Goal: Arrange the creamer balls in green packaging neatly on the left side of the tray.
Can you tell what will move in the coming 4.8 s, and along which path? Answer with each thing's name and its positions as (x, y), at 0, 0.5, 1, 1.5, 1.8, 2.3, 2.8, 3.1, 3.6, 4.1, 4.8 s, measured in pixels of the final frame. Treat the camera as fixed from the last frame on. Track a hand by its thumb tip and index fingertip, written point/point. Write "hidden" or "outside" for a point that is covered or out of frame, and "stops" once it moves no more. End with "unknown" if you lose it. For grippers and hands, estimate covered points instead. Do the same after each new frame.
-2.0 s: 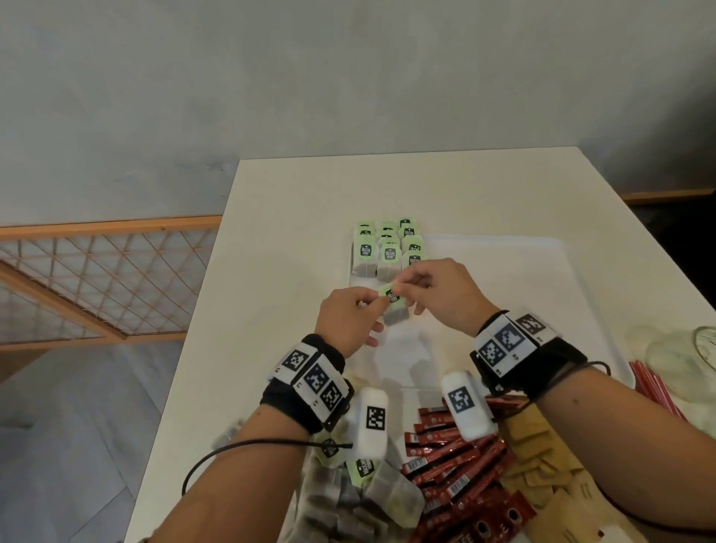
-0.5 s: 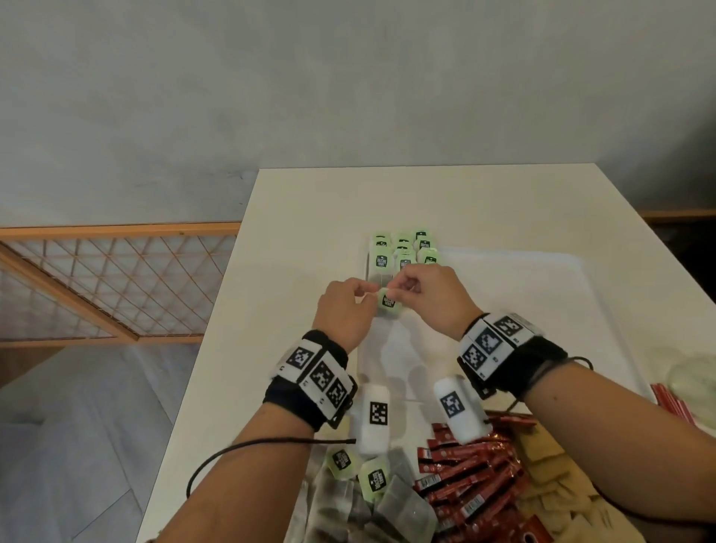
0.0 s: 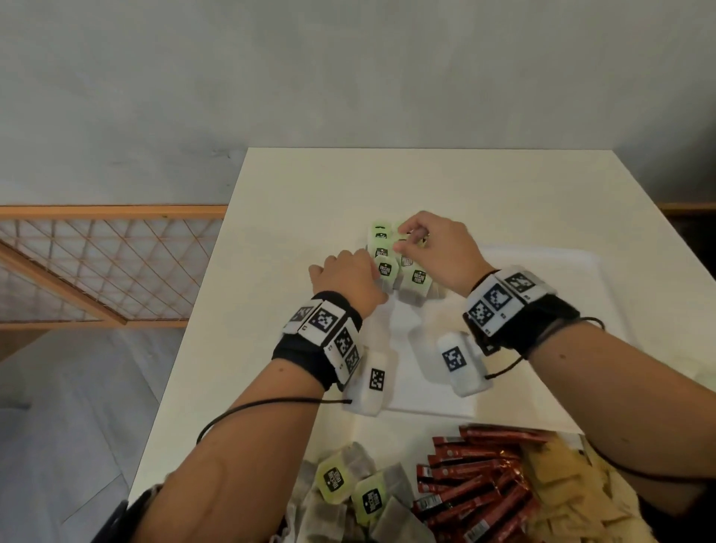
green-tagged sachet: hidden hidden hidden hidden hidden hidden hidden hidden (416, 534) (448, 516) (437, 342)
bunch of pale sachets: hidden hidden hidden hidden hidden hidden hidden hidden (315, 538) (355, 469) (365, 337)
left hand: (384, 286)/(373, 269) (384, 278)/(387, 265) (416, 298)/(396, 283) (404, 296)/(400, 284) (396, 286)/(398, 284) (391, 325)/(402, 327) outside/(343, 501) outside/(347, 503) outside/(311, 526) (375, 483)/(352, 460) (365, 335)/(368, 346)
right hand: (394, 242)/(400, 235) (415, 276)/(426, 266) (410, 282)/(423, 275) (412, 262)/(424, 256) (431, 296)/(452, 258) (439, 316)/(449, 268) outside/(393, 502) outside/(399, 500) outside/(426, 537) (443, 494)/(436, 474) (449, 332)/(449, 337)

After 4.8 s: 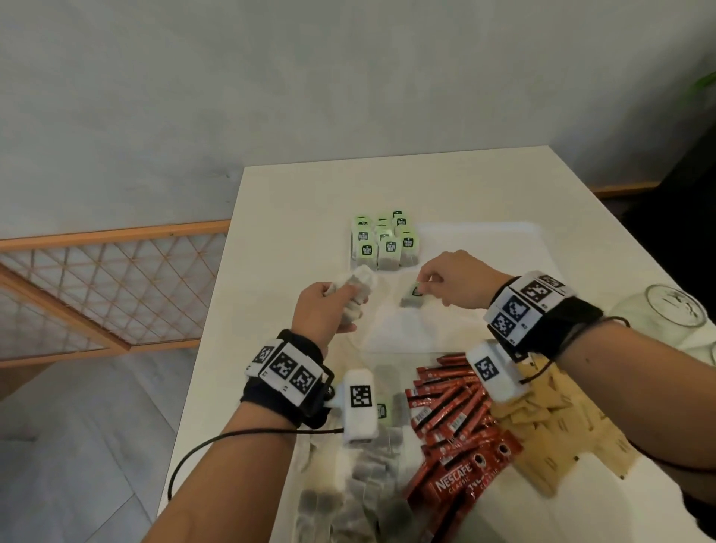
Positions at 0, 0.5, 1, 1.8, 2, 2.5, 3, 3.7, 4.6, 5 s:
green-tagged sachet: (413, 294) (409, 256) stops
bunch of pale sachets: (356, 291) (361, 283) (360, 284) (379, 284) (359, 283) (350, 284) (373, 308) (369, 290) (338, 291) (372, 299)
green-tagged sachet: hidden hidden (397, 276) (399, 294) (394, 287) (388, 258) stops
green-tagged sachet: hidden hidden hidden hidden hidden hidden (386, 289) (390, 290) (363, 262) (363, 259)
left hand: (356, 288)/(359, 299) (354, 273)/(362, 278) (372, 285)/(368, 283) (389, 292)/(389, 294) (364, 284)/(366, 285) (356, 278)/(357, 281) (368, 281)/(384, 285) (385, 288)/(380, 296) (332, 278)/(340, 284) (373, 279)/(371, 281)
right hand: (421, 284)/(422, 290) (408, 246)/(411, 247) (406, 262)/(417, 274) (401, 278)/(400, 281) (394, 272)/(399, 276) (388, 247)/(394, 244) (401, 274)/(406, 282) (399, 278)/(394, 275) (363, 243)/(366, 245) (381, 271)/(389, 276)

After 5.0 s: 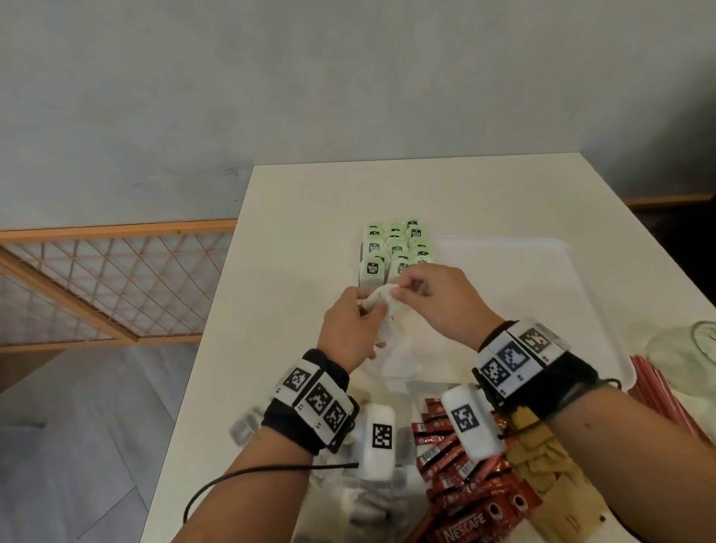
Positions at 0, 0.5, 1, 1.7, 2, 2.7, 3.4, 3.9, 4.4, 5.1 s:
green-tagged sachet: (381, 298) (441, 302) (435, 305) (423, 277) stops
green-tagged sachet: hidden hidden (374, 325) (379, 305) (399, 291) (406, 294) (399, 285) stops
bunch of pale sachets: hidden hidden hidden hidden hidden hidden hidden hidden (379, 499) (382, 475)
left hand: (383, 299)/(380, 301) (414, 305)/(416, 295) (369, 315)/(369, 300) (375, 300)/(376, 283) (397, 289)/(396, 271) (363, 289)/(361, 272) (379, 290)/(373, 277) (352, 443)/(354, 427) (377, 531)/(391, 486) (386, 494)/(381, 468)
right hand: (392, 290)/(401, 296) (456, 291)/(451, 284) (441, 293)/(435, 295) (427, 272)/(416, 255) (413, 289)/(405, 275) (410, 277)/(407, 278) (405, 267)/(405, 255) (400, 437)/(397, 421) outside/(393, 469) (391, 496)/(401, 466)

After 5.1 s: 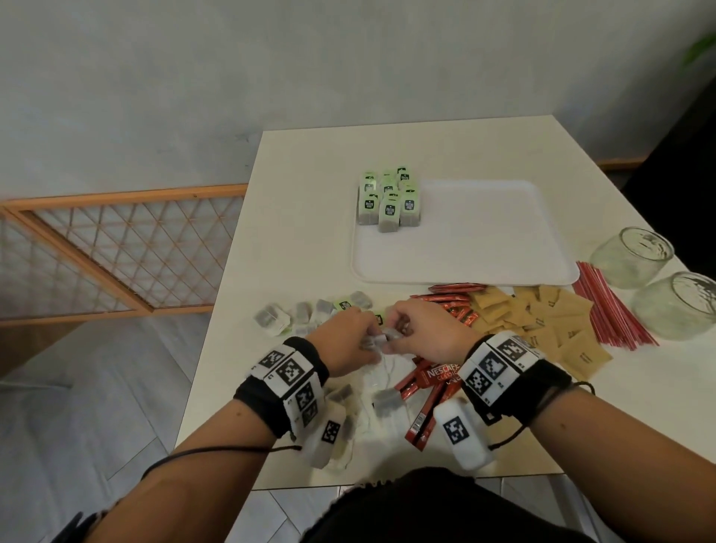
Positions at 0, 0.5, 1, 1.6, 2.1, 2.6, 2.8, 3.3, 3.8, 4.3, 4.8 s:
bunch of pale sachets: (375, 340) (360, 293) (392, 276) (384, 238) (365, 232) (336, 231) (342, 229) (367, 229) (389, 220) (390, 215) (361, 225)
green-tagged sachet: hidden (416, 279) (405, 272) (396, 233) (386, 238) (367, 218) (367, 216) (368, 206) stops
green-tagged sachet: hidden hidden hidden hidden hidden hidden hidden (395, 219) (404, 229) (407, 225) (413, 219)
left hand: (378, 352)/(375, 337) (361, 289)/(358, 289) (400, 274)/(402, 275) (396, 240)/(404, 240) (367, 230)/(374, 235) (338, 224)/(344, 230) (341, 229)/(349, 229) (376, 234)/(376, 225) (405, 216)/(406, 234) (397, 213)/(402, 222) (362, 218)/(369, 220)
right hand: (382, 352)/(389, 333) (412, 284)/(407, 267) (405, 262)/(413, 258) (400, 243)/(394, 223) (388, 238)/(387, 234) (365, 210)/(369, 209) (364, 203)/(370, 198) (400, 207)/(411, 214) (403, 210)/(408, 225) (408, 213)/(411, 210) (419, 210)/(419, 208)

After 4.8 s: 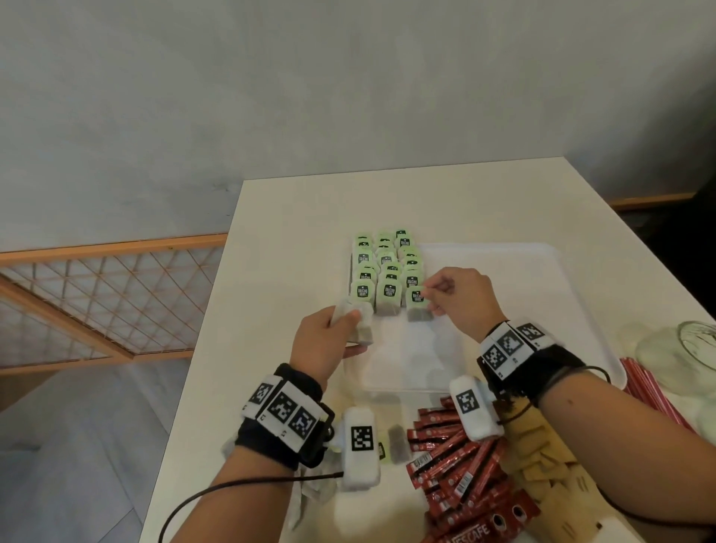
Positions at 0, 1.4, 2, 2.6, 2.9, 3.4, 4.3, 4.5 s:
bunch of pale sachets: (355, 320) (386, 319) (365, 328) hidden hidden hidden hidden hidden
green-tagged sachet: hidden (399, 322) (392, 341) (389, 303) hidden hidden hidden (390, 303)
green-tagged sachet: hidden hidden hidden (353, 330) (363, 332) (371, 321) (364, 302) (364, 302)
left hand: (355, 312)/(364, 313) (397, 305)/(403, 333) (373, 317)/(383, 335) (355, 317)/(348, 337) (369, 322)/(346, 326) (389, 319)/(367, 311) (324, 308)/(324, 307) (327, 328)/(323, 319)
right hand: (424, 291)/(424, 288) (408, 312)/(402, 327) (400, 322)/(400, 327) (401, 287)/(400, 289) (368, 302)/(371, 295) (372, 306)/(380, 311) (372, 288)/(369, 290) (374, 296)/(376, 281)

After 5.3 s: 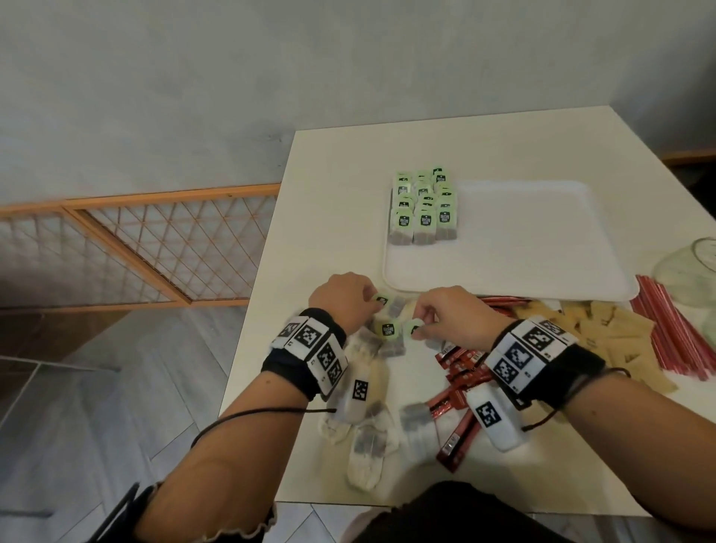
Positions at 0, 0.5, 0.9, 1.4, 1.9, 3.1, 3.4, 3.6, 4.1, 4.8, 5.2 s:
green-tagged sachet: (421, 331) (414, 321) (430, 323) (425, 301) (430, 271) (451, 234) (445, 221) (445, 215) (445, 215) hidden hidden
bunch of pale sachets: hidden hidden (373, 322) (378, 282) (405, 279) (398, 253) (392, 248) (397, 248) (389, 245) (375, 236) (383, 238)
green-tagged sachet: hidden hidden hidden hidden hidden (412, 244) (403, 240) (410, 240) (428, 249) (422, 228) (421, 219)
left hand: (381, 300)/(372, 301) (379, 334)/(376, 291) (370, 333)/(375, 308) (391, 278)/(378, 281) (414, 262)/(418, 273) (403, 249)/(402, 246) (394, 245)/(395, 244) (401, 244)/(400, 244) (395, 242)/(394, 244) (382, 231)/(381, 232) (391, 233)/(392, 238)
right hand: (413, 336)/(418, 327) (415, 314)/(417, 307) (431, 316)/(420, 298) (427, 293)/(421, 274) (431, 264)/(427, 247) (463, 235)/(461, 232) (457, 226)/(456, 224) (455, 218)/(460, 210) (432, 238)/(434, 243) (428, 219)/(433, 210) (414, 245)/(413, 238)

